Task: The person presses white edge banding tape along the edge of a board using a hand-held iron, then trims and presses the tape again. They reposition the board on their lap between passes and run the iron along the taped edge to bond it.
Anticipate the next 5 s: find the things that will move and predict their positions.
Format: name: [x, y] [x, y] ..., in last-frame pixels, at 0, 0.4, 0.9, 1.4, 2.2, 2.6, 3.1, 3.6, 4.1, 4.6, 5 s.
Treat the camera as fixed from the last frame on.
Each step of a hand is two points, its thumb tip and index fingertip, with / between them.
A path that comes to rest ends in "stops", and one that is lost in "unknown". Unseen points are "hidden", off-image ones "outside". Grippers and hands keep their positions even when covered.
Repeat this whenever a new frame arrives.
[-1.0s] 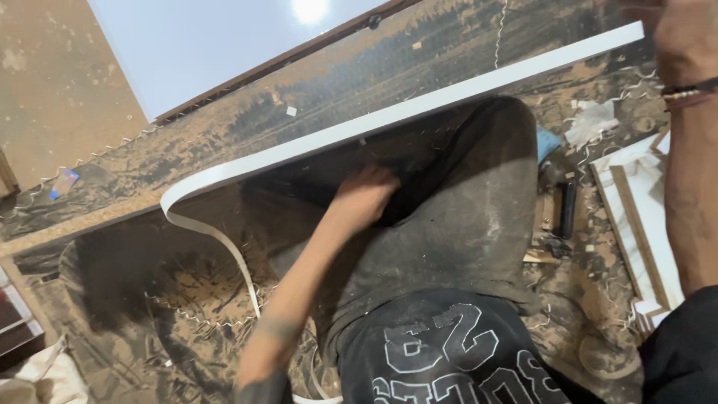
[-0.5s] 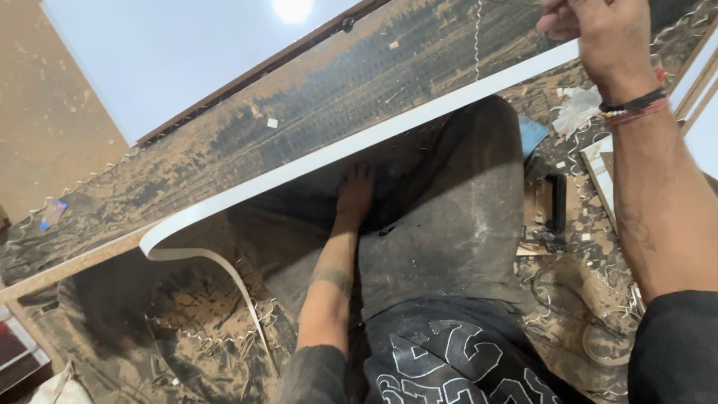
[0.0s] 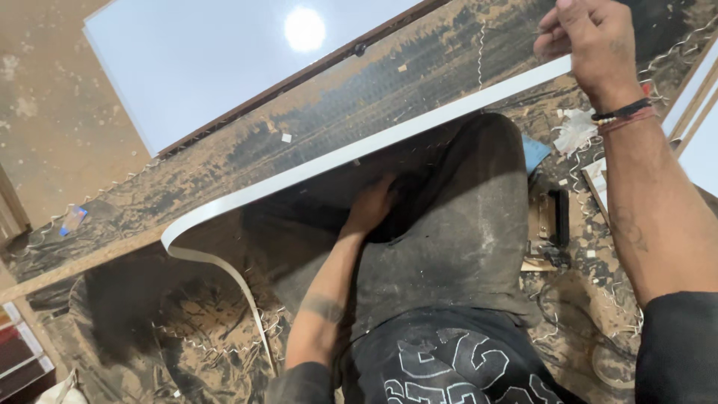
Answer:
long white laminated board: [303, 183] [304, 182] [307, 178] [319, 175] [323, 179] [327, 177] [302, 189] [306, 168] [309, 151] [378, 125] [434, 106]
white edge banding tape: [264, 189] [264, 189] [329, 154] [357, 148] [301, 174] [289, 177] [301, 174] [278, 159] [196, 174] [288, 146] [310, 142]
slotted metal plane blade: hidden [412, 206] [250, 117] [265, 111] [488, 26] [454, 279] [394, 267] stops
left hand: [397, 191]/[398, 168] [420, 222]/[423, 184] [316, 122]/[357, 125] [379, 131]/[370, 127] [607, 34]/[611, 24] [457, 279]/[446, 270] [300, 207]/[280, 179] [227, 191]/[219, 184] [57, 248]/[53, 231] [244, 183]/[227, 144] [429, 93]/[430, 82]
right hand: outside/[545, 32] [567, 0]/[547, 31] outside/[543, 27] outside/[537, 28] outside [630, 9]/[609, 10] [363, 152]/[347, 140] [541, 59]/[541, 28] [486, 44]/[482, 18] [527, 51]/[542, 16] [563, 175]/[579, 180]

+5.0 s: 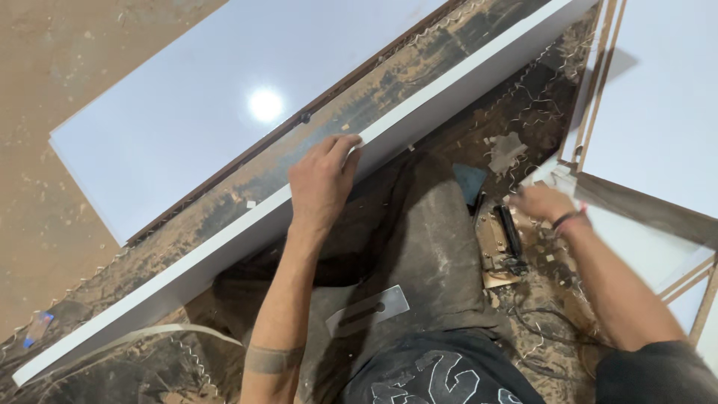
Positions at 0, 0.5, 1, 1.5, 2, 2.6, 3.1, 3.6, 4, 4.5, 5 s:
long white laminated board: [365, 159] [366, 152] [371, 151] [326, 182] [292, 211] [307, 195] [272, 224] [305, 199] [301, 198] [242, 246] [208, 270]
white edge banding tape: [264, 209] [256, 208] [254, 211] [227, 229] [188, 262] [181, 262] [168, 272] [170, 274] [170, 272] [128, 302] [108, 316]
black-handled electric iron: [500, 237] [507, 213] [489, 61] [348, 143] [301, 172] [478, 59] [278, 189] [458, 73] [461, 71] [221, 233] [184, 259]
left hand: [358, 150]/[357, 141] [356, 145]/[345, 132] [360, 143]/[348, 135] [320, 170]/[306, 165] [267, 211]/[249, 209] [263, 208]/[249, 206] [247, 221]/[233, 214] [249, 223]/[235, 218] [249, 221]/[236, 215] [207, 252]/[200, 242] [184, 270]/[172, 260]
right hand: [503, 195]/[519, 197] [507, 179]/[511, 183] outside [312, 85]/[339, 81] [278, 119]/[297, 100] [487, 5]/[494, 23] [242, 142]/[272, 132] [476, 11]/[484, 37] [469, 8]/[489, 34] [199, 180]/[230, 184] [147, 216]/[179, 209]

